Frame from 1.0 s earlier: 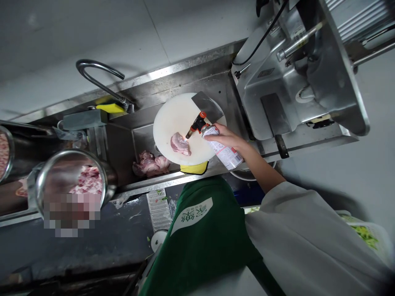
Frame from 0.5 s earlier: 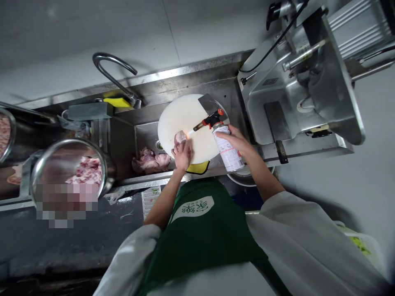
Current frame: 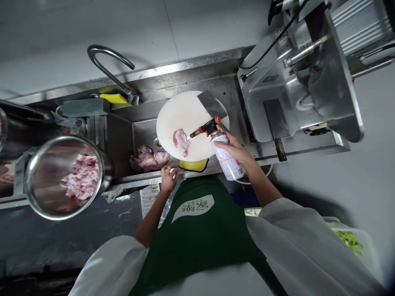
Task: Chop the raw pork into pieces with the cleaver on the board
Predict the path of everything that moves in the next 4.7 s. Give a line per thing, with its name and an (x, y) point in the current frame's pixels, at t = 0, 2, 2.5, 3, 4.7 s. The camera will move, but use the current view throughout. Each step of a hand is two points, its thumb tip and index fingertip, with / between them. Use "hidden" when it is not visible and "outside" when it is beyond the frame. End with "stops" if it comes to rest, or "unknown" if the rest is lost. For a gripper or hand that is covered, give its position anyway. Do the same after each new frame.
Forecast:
gas blowtorch with white canister: (224, 151) (216, 147) (229, 144) (222, 149) (210, 164)
piece of raw pork: (181, 141) (181, 142) (179, 136) (175, 147) (165, 152)
left hand: (177, 172)/(179, 170) (188, 148)/(179, 147) (178, 136)/(178, 141) (178, 154)/(176, 148) unknown
right hand: (214, 143)/(215, 138) (206, 139)/(209, 133) (223, 133)/(226, 129) (212, 140)/(215, 134) (196, 160)/(198, 147)

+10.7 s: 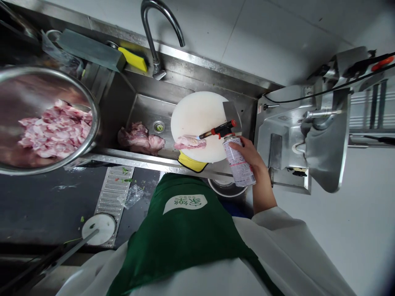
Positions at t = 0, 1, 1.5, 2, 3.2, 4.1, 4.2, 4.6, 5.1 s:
gas blowtorch with white canister: (236, 156) (221, 145) (219, 159) (212, 161) (215, 165) (266, 132) (267, 118) (255, 100) (254, 98)
right hand: (228, 144)/(229, 141) (208, 135)/(211, 134) (211, 149)/(217, 141) (230, 153)/(232, 153) (247, 160)/(236, 166) (286, 122)/(284, 120) (285, 106)/(283, 105) (265, 86)/(263, 86) (265, 88)/(264, 90)

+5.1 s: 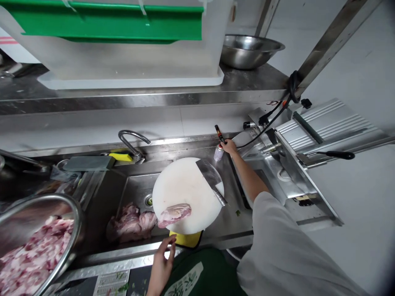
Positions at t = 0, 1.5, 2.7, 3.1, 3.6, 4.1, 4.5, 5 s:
piece of raw pork: (175, 215) (171, 214) (173, 220) (175, 210) (175, 214) (173, 216) (119, 243) (115, 254)
steel cleaver: (209, 172) (209, 170) (166, 195) (199, 177) (202, 184) (209, 184) (194, 200) (209, 185)
left hand: (174, 242)/(176, 237) (168, 222)/(162, 218) (171, 221)/(173, 219) (173, 218)/(174, 212) (174, 225)/(176, 222) (167, 219)/(167, 217) (106, 246)/(111, 244) (99, 249)/(110, 245)
right hand: (222, 142)/(223, 142) (210, 192)/(212, 185) (177, 208)/(179, 204) (206, 194)/(208, 194) (209, 200)/(211, 200) (212, 197)/(217, 201) (197, 218)/(200, 220) (213, 201)/(215, 203)

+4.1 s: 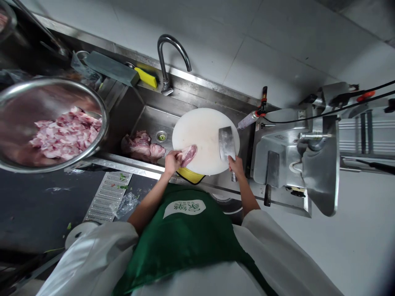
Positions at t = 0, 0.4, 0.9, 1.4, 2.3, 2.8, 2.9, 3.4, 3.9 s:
piece of raw pork: (187, 155) (146, 153) (141, 159) (187, 144) (185, 143) (187, 144) (187, 144) (186, 145) (191, 144)
steel cleaver: (227, 144) (208, 151) (226, 145) (218, 168) (225, 166) stops
left hand: (184, 154)/(182, 153) (137, 149)/(140, 151) (132, 149)/(138, 150) (194, 158)/(196, 150) (178, 149)/(175, 143) (178, 146)/(177, 146) (177, 146)/(176, 147) (150, 153)/(150, 147) (197, 148)/(194, 144)
right hand: (227, 155)/(229, 160) (208, 165)/(209, 168) (227, 159)/(226, 161) (226, 190)/(226, 177) (229, 183)/(229, 190) (230, 183)/(229, 188) (230, 183)/(229, 188) (230, 184)/(230, 189) (228, 185)/(227, 187)

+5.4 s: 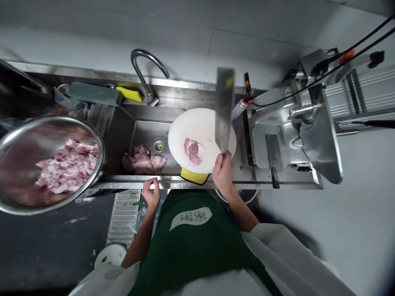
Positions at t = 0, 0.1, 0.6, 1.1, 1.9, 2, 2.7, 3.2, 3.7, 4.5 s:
steel cleaver: (224, 109) (209, 131) (203, 153) (207, 146) (194, 150) (191, 147) (204, 144) (192, 145) (210, 145) (192, 144)
left hand: (156, 180)/(158, 181) (155, 178)/(157, 178) (199, 153)/(196, 142) (198, 156)/(197, 143) (162, 160)/(151, 152) (174, 156)/(167, 145) (184, 157)/(179, 146) (174, 159)/(166, 149) (192, 157)/(189, 145) (192, 155)/(189, 143)
right hand: (215, 159)/(216, 153) (210, 161)/(211, 157) (210, 175)/(210, 175) (213, 161)/(212, 163) (199, 169)/(201, 166) (198, 170)/(199, 167) (210, 165)/(209, 165) (198, 168)/(199, 166) (213, 163)/(213, 166) (199, 163)/(200, 161)

